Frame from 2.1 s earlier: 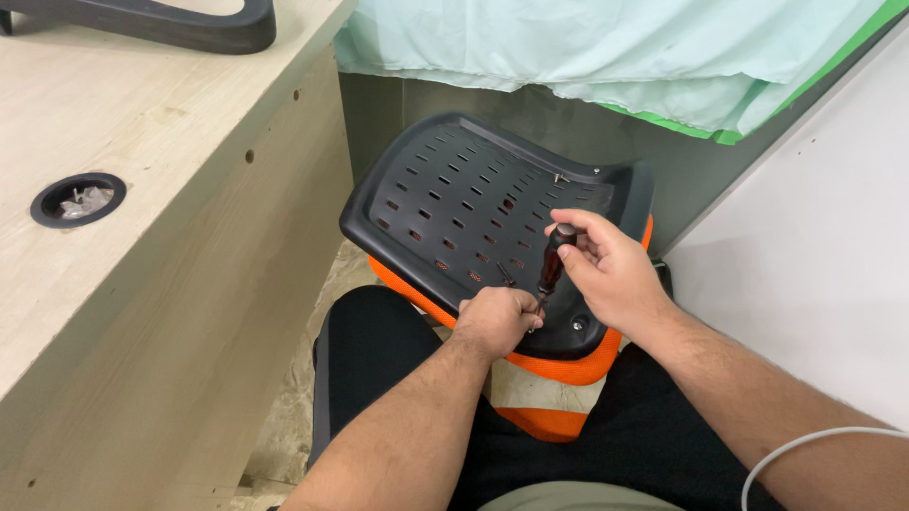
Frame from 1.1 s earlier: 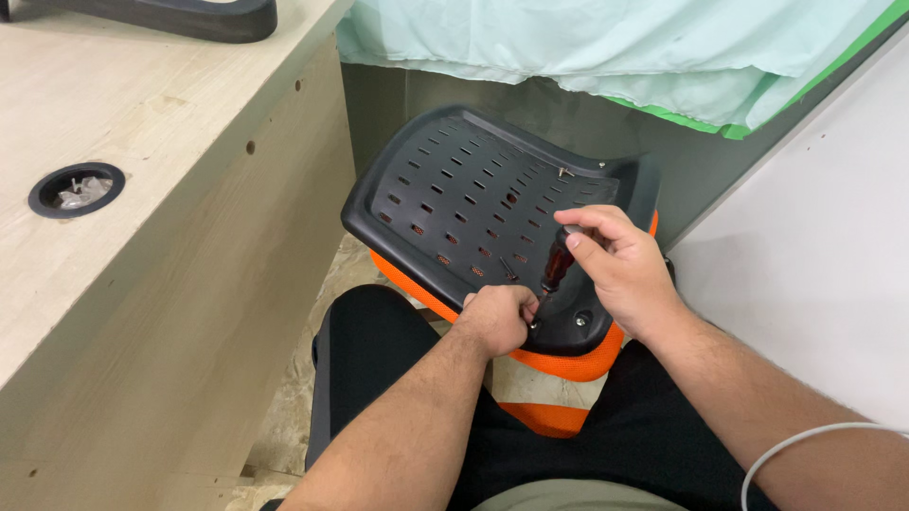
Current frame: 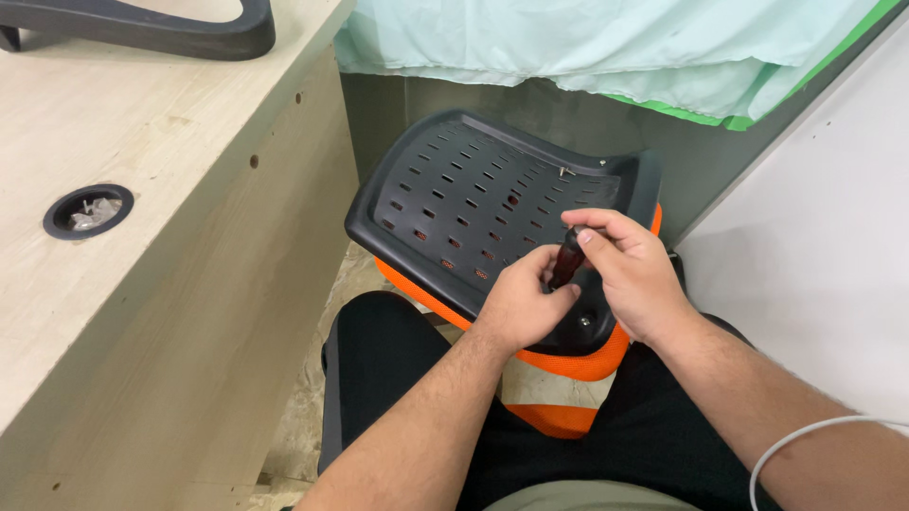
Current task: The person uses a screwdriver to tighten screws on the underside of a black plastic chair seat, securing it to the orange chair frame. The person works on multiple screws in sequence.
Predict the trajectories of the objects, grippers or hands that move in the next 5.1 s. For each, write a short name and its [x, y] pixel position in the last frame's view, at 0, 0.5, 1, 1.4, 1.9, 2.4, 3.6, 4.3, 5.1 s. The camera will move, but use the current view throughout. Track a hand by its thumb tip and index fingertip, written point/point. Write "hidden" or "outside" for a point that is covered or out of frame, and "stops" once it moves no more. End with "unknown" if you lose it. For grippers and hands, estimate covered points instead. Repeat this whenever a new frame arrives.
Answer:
screwdriver with dark red handle: [567, 261] [567, 267] [562, 253] [571, 250] [589, 241] [595, 255] [575, 251] [588, 253] [582, 256]
left hand: [575, 290]/[574, 262] [574, 291]/[566, 270] [567, 284]/[558, 270] [575, 279]/[568, 257] [591, 269]/[586, 254] [601, 289]/[580, 276] [547, 313]/[542, 311] [531, 319]/[532, 313] [529, 321]/[533, 317]
right hand: [585, 235]/[565, 219] [580, 240]/[559, 227] [585, 275]/[622, 215] [596, 274]/[592, 261] [614, 256]/[611, 248] [596, 236]/[588, 222] [581, 252]/[580, 213] [598, 241]/[604, 203] [589, 246]/[591, 209]

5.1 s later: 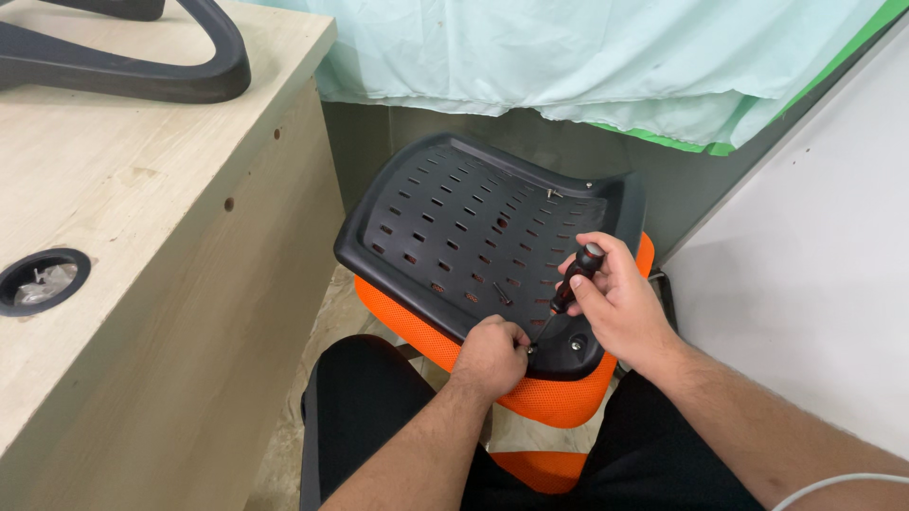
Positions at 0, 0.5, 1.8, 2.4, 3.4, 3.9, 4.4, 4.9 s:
right hand: [576, 279]/[577, 240] [570, 286]/[565, 244] [566, 277]/[550, 252] [575, 268]/[550, 247] [576, 268]/[551, 246] [565, 269]/[549, 253] stops

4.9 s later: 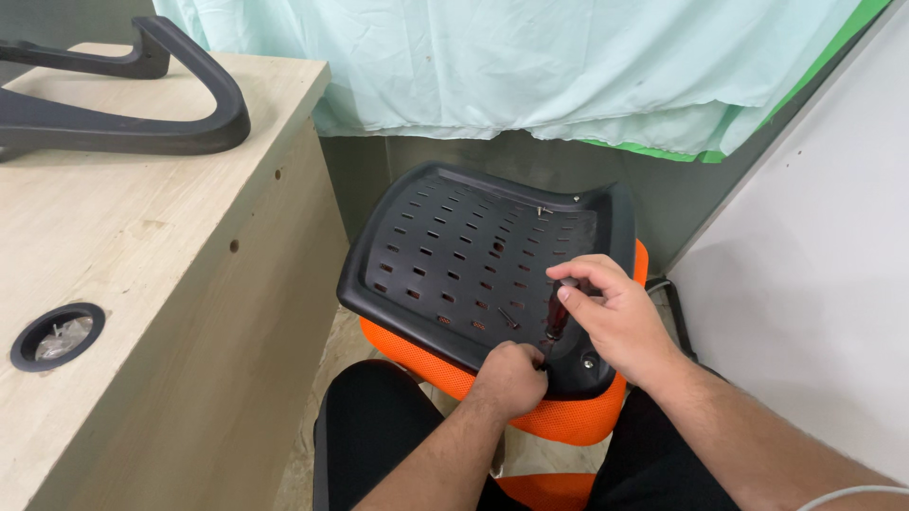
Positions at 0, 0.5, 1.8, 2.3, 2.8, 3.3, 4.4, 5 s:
left hand: [537, 374]/[542, 360] [569, 322]/[565, 310] [573, 327]/[562, 310] [576, 330]/[563, 314] [568, 323]/[563, 309] [566, 323]/[566, 311] [566, 324]/[564, 310] [569, 329]/[567, 319]
right hand: [564, 290]/[548, 277] [579, 277]/[556, 266] [578, 274]/[561, 257] [574, 277]/[557, 267] [579, 275]/[558, 266] [585, 268]/[563, 262] [581, 273]/[563, 264] [575, 278]/[557, 265]

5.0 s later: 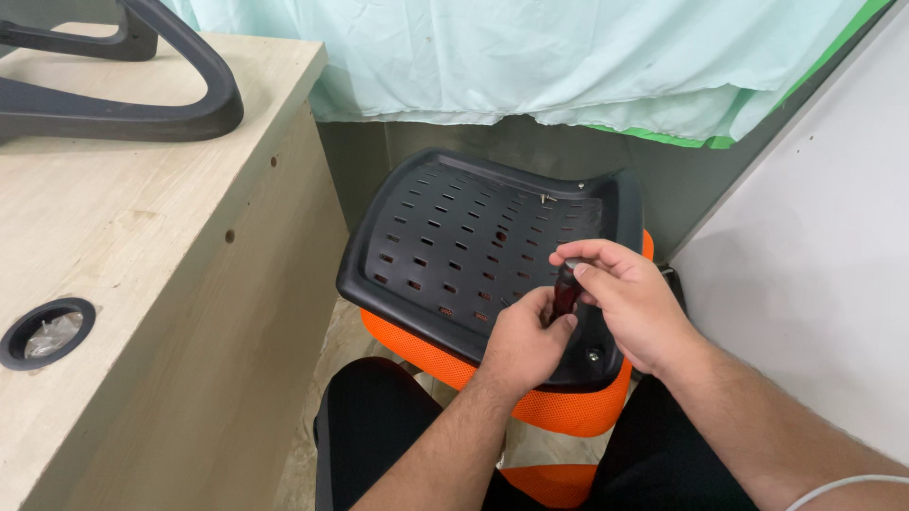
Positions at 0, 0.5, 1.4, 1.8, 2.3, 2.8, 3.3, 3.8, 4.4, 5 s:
left hand: [572, 320]/[569, 310] [529, 358]/[540, 339] [553, 336]/[544, 346] [560, 340]/[544, 333] [558, 349]/[545, 349] [557, 342]/[548, 341] [556, 344]/[548, 346] [548, 342]/[546, 350] [543, 364]/[541, 357] [543, 367]/[544, 357]

